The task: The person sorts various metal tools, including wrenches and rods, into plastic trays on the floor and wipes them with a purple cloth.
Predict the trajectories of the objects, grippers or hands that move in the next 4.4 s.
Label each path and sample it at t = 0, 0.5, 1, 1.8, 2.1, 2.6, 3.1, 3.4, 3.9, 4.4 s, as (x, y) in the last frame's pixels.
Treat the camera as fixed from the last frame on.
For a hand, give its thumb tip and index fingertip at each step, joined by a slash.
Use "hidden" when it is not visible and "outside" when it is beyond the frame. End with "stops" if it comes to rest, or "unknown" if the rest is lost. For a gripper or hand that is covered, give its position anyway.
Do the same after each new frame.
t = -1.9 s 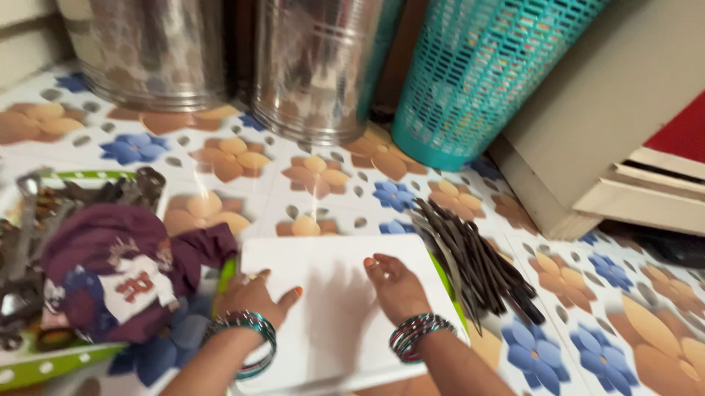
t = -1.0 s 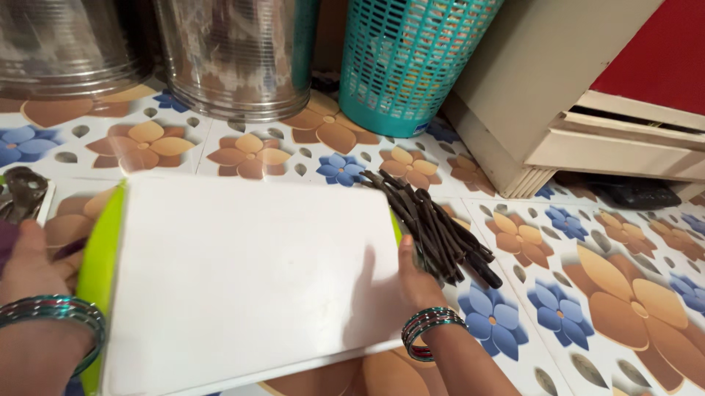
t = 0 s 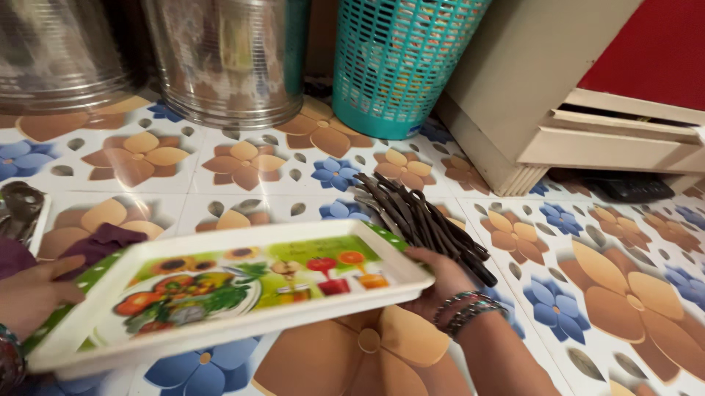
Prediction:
white and green printed plastic tray: (237, 288) (248, 297) (249, 285) stops
dark iron pincers: hidden hidden hidden hidden (440, 223) (360, 181) (280, 230) (248, 263) (266, 311) (259, 333)
left hand: (85, 295)/(87, 267) (170, 309)/(143, 277) (378, 276)/(353, 235) (394, 269)/(365, 251) (383, 248)/(356, 225) (362, 206)/(337, 210) (290, 226)/(284, 227) (262, 262)/(267, 261) (280, 338)/(248, 293) (260, 379)/(256, 322)
right hand: (411, 247)/(396, 254) (392, 279)/(398, 281) (438, 246)/(451, 234) (449, 233)/(442, 243) (444, 227)/(431, 233) (400, 204)/(382, 218) (319, 248)/(317, 228) (302, 285)/(295, 260) (313, 325)/(300, 294) (299, 361)/(293, 319)

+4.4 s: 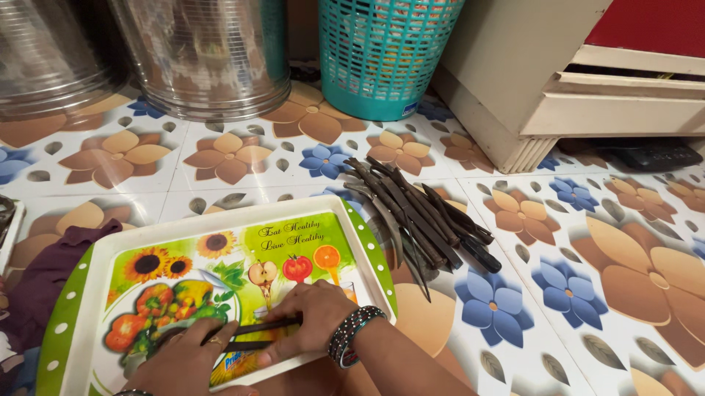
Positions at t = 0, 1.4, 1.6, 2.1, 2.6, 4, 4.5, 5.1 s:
dark iron pincers: (226, 339) (242, 350) stops
silver locking pliers: (389, 227) (394, 216) (386, 219) (391, 220) (392, 207) (421, 178) (293, 205) (219, 273)
left hand: (236, 385)/(233, 324) (389, 308)/(369, 255) (387, 308)/(367, 257) (391, 316)/(373, 264) (393, 317)/(373, 266) (416, 229)/(364, 222) (312, 179)/(298, 200) (220, 249)/(224, 249)
right hand: (269, 368)/(268, 320) (397, 249)/(406, 250) (401, 250)/(405, 243) (402, 255)/(408, 250) (413, 221)/(430, 227) (467, 187)/(475, 204) (372, 197)/(387, 228) (281, 331)/(283, 239)

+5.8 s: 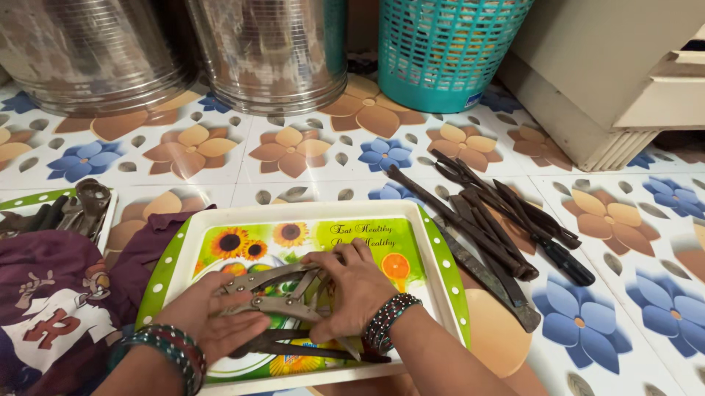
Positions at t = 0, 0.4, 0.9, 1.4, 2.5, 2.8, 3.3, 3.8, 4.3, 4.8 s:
silver locking pliers: (281, 295) (285, 291) (286, 290) (273, 290) (307, 287) stops
long iron nail-puller bar: (446, 213) (446, 213) (446, 213) (446, 213) (446, 213) (493, 223) (532, 196) (338, 233) (306, 230) (294, 226)
left hand: (223, 274)/(239, 295) (289, 294)/(272, 256) (298, 306)/(275, 267) (335, 304)/(318, 248) (487, 339)/(448, 256) (465, 335)/(431, 257) (388, 307)/(357, 247) (317, 267)/(294, 235) (315, 270)/(292, 238) (307, 258)/(275, 231)
right hand: (318, 342)/(307, 260) (321, 333)/(329, 249) (327, 332)/(342, 256) (354, 304)/(362, 257) (507, 251)/(505, 245) (487, 269)/(505, 257) (507, 223)/(516, 219) (387, 244)/(381, 229) (385, 236)/(372, 212) (389, 259)/(379, 222)

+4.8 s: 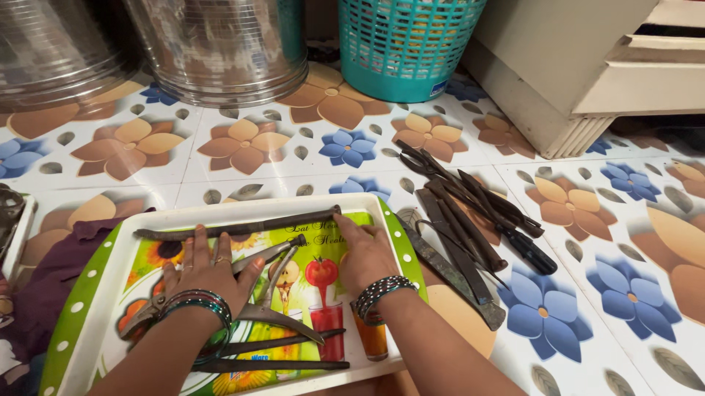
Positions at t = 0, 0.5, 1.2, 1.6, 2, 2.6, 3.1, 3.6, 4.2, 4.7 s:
white and green printed plastic tray: (240, 295) (237, 297) (262, 305) stops
long iron nail-puller bar: (240, 227) (253, 257) stops
black-handled screwdriver: (510, 233) (510, 233) (510, 233) (508, 230) (493, 229) (596, 196) (505, 187) (329, 271) (286, 284) (287, 282)
left hand: (261, 261)/(225, 232) (319, 312)/(284, 244) (353, 327)/(316, 254) (423, 278)/(404, 218) (420, 287)/(400, 225) (440, 277)/(422, 205) (415, 209)/(416, 154) (282, 274)/(288, 261) (257, 287)/(266, 277) (259, 298)/(257, 273)
right hand: (352, 257)/(340, 217) (303, 296)/(339, 228) (386, 294)/(385, 239) (506, 240)/(517, 237) (495, 249)/(506, 253) (597, 199)/(626, 220) (541, 211)/(529, 177) (401, 282)/(384, 248) (359, 282)/(357, 258) (366, 277)/(355, 257)

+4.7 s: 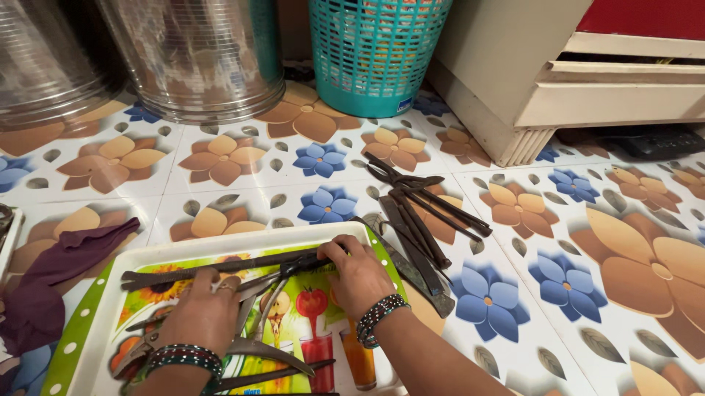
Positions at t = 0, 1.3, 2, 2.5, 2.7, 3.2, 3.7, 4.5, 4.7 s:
black-handled screwdriver: (259, 279) (271, 264) (270, 273) stops
thick rusty chisel: (422, 231) (422, 231) (422, 231) (422, 231) (422, 231) (421, 223) (405, 195) (249, 297) (246, 296)
left hand: (237, 299)/(235, 277) (258, 306)/(247, 244) (267, 297)/(239, 262) (371, 260)/(356, 216) (413, 262)/(401, 219) (411, 268)/(399, 229) (359, 245)/(352, 195) (236, 311)/(237, 297) (224, 306)/(233, 291)
right hand: (334, 275)/(323, 257) (349, 288)/(321, 253) (346, 278)/(327, 252) (405, 240)/(398, 225) (442, 241)/(436, 234) (438, 248)/(449, 251) (434, 207)/(430, 219) (278, 294)/(280, 297) (280, 288)/(281, 288)

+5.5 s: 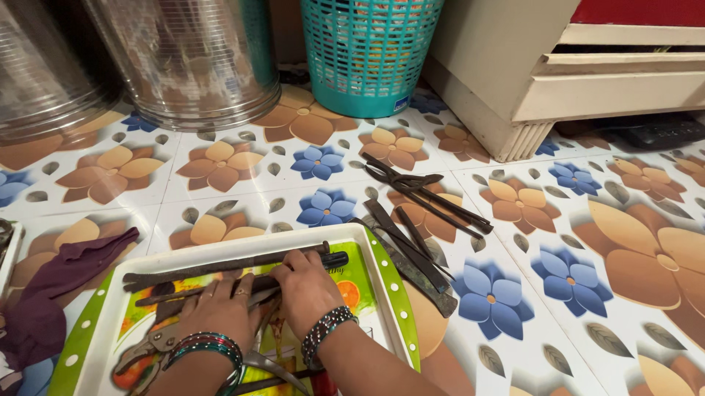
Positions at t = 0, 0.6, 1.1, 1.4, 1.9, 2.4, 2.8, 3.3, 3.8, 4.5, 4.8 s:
straight dark iron rod: (428, 194) (428, 194) (428, 194) (441, 188) (468, 202) (587, 214) (269, 269) (197, 335) (208, 319) (212, 324) (212, 324)
long dark iron tongs: (421, 200) (421, 200) (421, 200) (413, 204) (405, 208) stops
left hand: (258, 311)/(247, 273) (343, 269)/(333, 218) (383, 267)/(378, 220) (385, 269)/(379, 224) (386, 280)/(377, 234) (390, 280)/(380, 210) (240, 271)/(262, 229) (211, 333)/(217, 325) (196, 320)/(202, 313) (276, 288)/(274, 265) (351, 286)/(346, 251)
right hand: (290, 291)/(275, 275) (366, 226)/(366, 214) (453, 220)/(463, 197) (457, 230)/(448, 220) (460, 239)/(467, 243) (528, 227)/(543, 209) (339, 279)/(333, 259) (311, 306)/(294, 301) (312, 308)/(316, 301) (345, 267)/(348, 264) (415, 251)/(409, 246)

